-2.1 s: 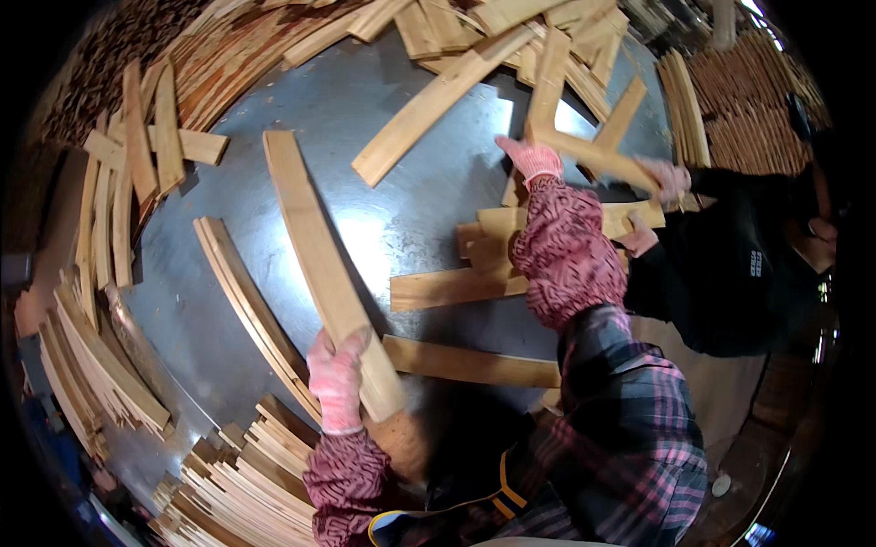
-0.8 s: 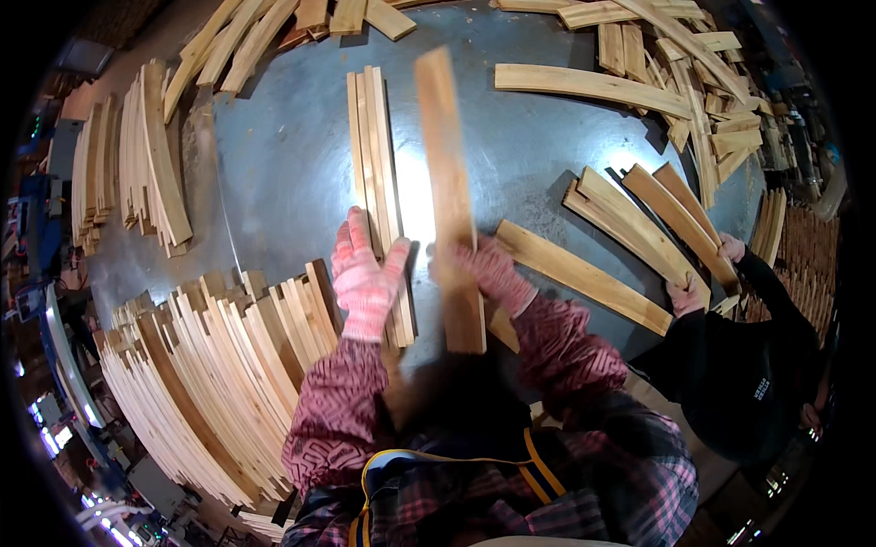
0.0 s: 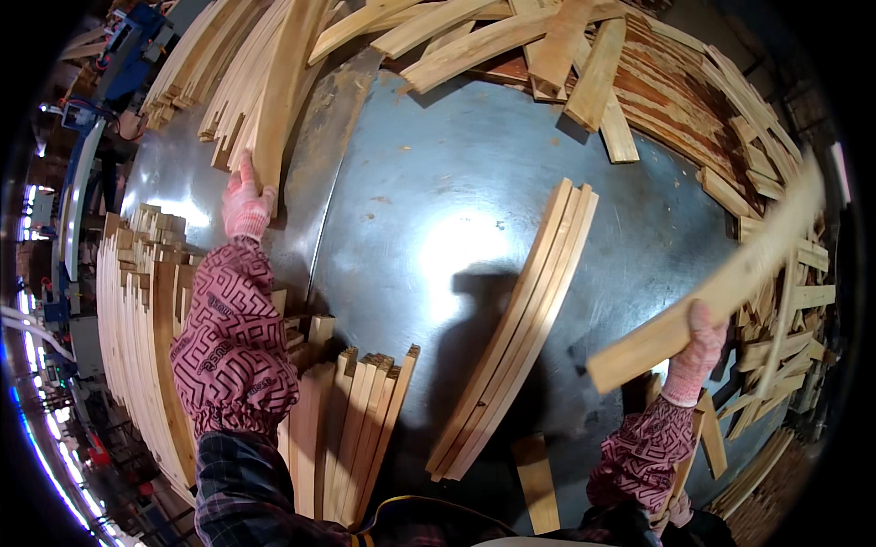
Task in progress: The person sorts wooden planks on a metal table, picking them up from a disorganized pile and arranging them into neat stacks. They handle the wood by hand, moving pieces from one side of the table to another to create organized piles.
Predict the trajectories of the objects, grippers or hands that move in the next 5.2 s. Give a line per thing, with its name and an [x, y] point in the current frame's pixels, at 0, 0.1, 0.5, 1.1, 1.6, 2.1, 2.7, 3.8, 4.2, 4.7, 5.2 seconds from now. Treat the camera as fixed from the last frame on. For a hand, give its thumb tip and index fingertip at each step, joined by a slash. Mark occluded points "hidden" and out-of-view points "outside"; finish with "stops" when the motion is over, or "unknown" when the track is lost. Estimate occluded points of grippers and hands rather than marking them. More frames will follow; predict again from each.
curved pale wooden plank: [285, 89] [292, 84] [279, 89] [298, 104] [298, 104] [298, 104] [298, 104] hidden hidden hidden hidden
wide orange-tan wooden plank: [719, 290] [643, 202] [408, 72] [500, 31] stops
long curved tan plank: [479, 48] [479, 48] [479, 48] [456, 126] [546, 170] [674, 244] [691, 264] [302, 111] [296, 135] [296, 135] hidden
long broad yellowish plank: [729, 289] [729, 289] [729, 289] [729, 289] [729, 289] [729, 289] [751, 383] [528, 332] stops
slim pale wooden plank: hidden hidden hidden hidden hidden hidden [759, 345] [736, 317] [746, 390] [601, 326] [306, 120]
knotty tan wooden plank: hidden hidden hidden hidden hidden hidden hidden [737, 356] [723, 420] [656, 366] [550, 333]
left hand: [271, 187]/[248, 153] [269, 186]/[244, 152] [274, 181]/[247, 171] [279, 181]/[249, 159] [297, 173]/[269, 126] [493, 396]/[482, 329] [625, 315]/[629, 293] [275, 175]/[253, 135] [551, 353]/[575, 289] [514, 398]/[498, 357] [266, 185]/[247, 143]
right hand: [702, 300]/[707, 285] [638, 252]/[638, 228] [368, 50]/[381, 35] [450, 103]/[461, 74] [561, 150]/[581, 155] [688, 320]/[679, 308] [717, 447]/[719, 406] [693, 356]/[726, 369] [729, 409]/[723, 389] [594, 416]/[584, 396] [584, 364]/[606, 336]

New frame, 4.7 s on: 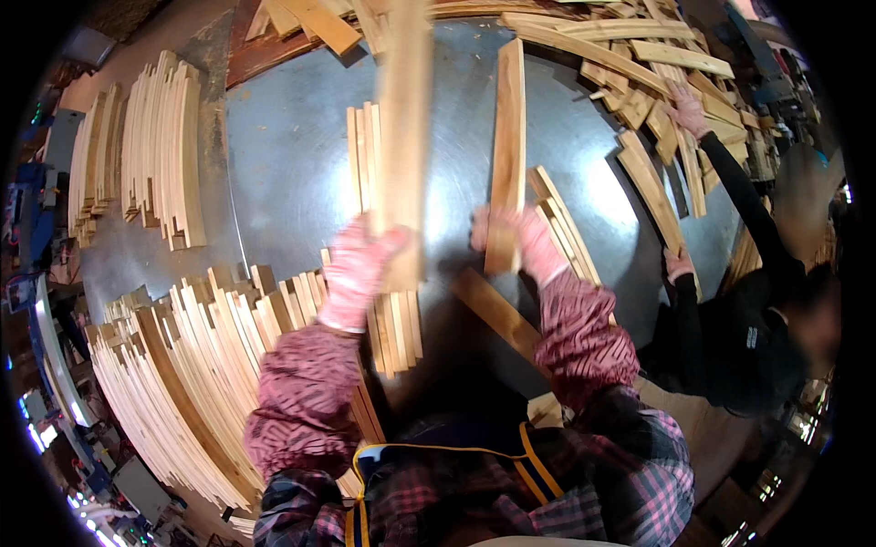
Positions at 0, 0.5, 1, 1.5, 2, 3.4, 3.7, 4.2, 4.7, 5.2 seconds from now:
slim pale wooden plank: [404, 137] [201, 153] [220, 120] [227, 132] [227, 132] hidden hidden hidden hidden hidden
knotty tan wooden plank: [508, 155] [418, 182] [418, 182] [418, 182] [418, 182] hidden hidden hidden hidden hidden
flat yellowish wooden plank: hidden [585, 52] [604, 52] [610, 122] [564, 182] hidden hidden hidden hidden hidden
narrow tan wooden plank: hidden hidden [630, 56] [641, 175] [610, 133] [497, 350] [487, 356] hidden hidden hidden
bundle of pale planks on edge: [381, 232] [381, 232] [381, 232] [381, 232] [381, 232] [456, 375] [453, 373] [451, 409] [452, 391] [391, 396]
thin curved wooden plank: hidden hidden hidden hidden hidden hidden hidden [426, 363] [411, 404] [420, 416]
left hand: [397, 229]/[379, 213] [195, 214]/[169, 192] [210, 199]/[201, 159] [501, 184]/[495, 150] [498, 229]/[494, 217] [422, 368]/[424, 355] [422, 405]/[420, 393] [460, 399]/[413, 355] [419, 418]/[396, 385] [425, 443]/[422, 407]
right hand: [493, 224]/[481, 218] [469, 195]/[483, 171] [587, 69]/[626, 70] [635, 199]/[640, 180] [572, 181]/[584, 181] [494, 382]/[497, 347] [487, 397]/[490, 365] [472, 429]/[479, 374] [473, 366]/[484, 336] [445, 384]/[452, 347]

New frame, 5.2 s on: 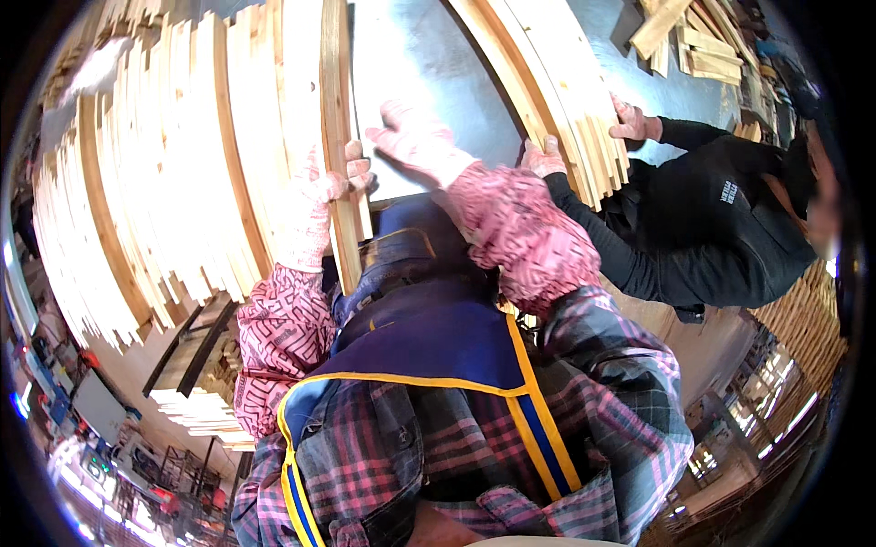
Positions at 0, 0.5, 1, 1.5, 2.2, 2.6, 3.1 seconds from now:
bundle of pale planks on edge: [304, 96] [304, 96] [463, 96] [406, 52] [204, 101] [192, 134] [223, 61]
thin curved wooden plank: [337, 137] [420, 129] [442, 114] [417, 19] [136, 163] [155, 427] [258, 433]
bundle of curved yellowish planks: [554, 82] [564, 107] [509, 101] [481, 54] [236, 69] [224, 100] [267, 34]
left hand: [337, 173]/[343, 134] [426, 137]/[416, 109] [462, 108]/[430, 83] [424, 73]/[380, 29] [116, 137]/[117, 136] [131, 430]/[118, 409] [259, 436]/[261, 438]
right hand: [377, 120]/[392, 90] [603, 68]/[621, 69] [530, 89]/[550, 103] [513, 45]/[520, 62] [227, 62]/[268, 35] [237, 87]/[263, 63] [282, 38]/[309, 18]

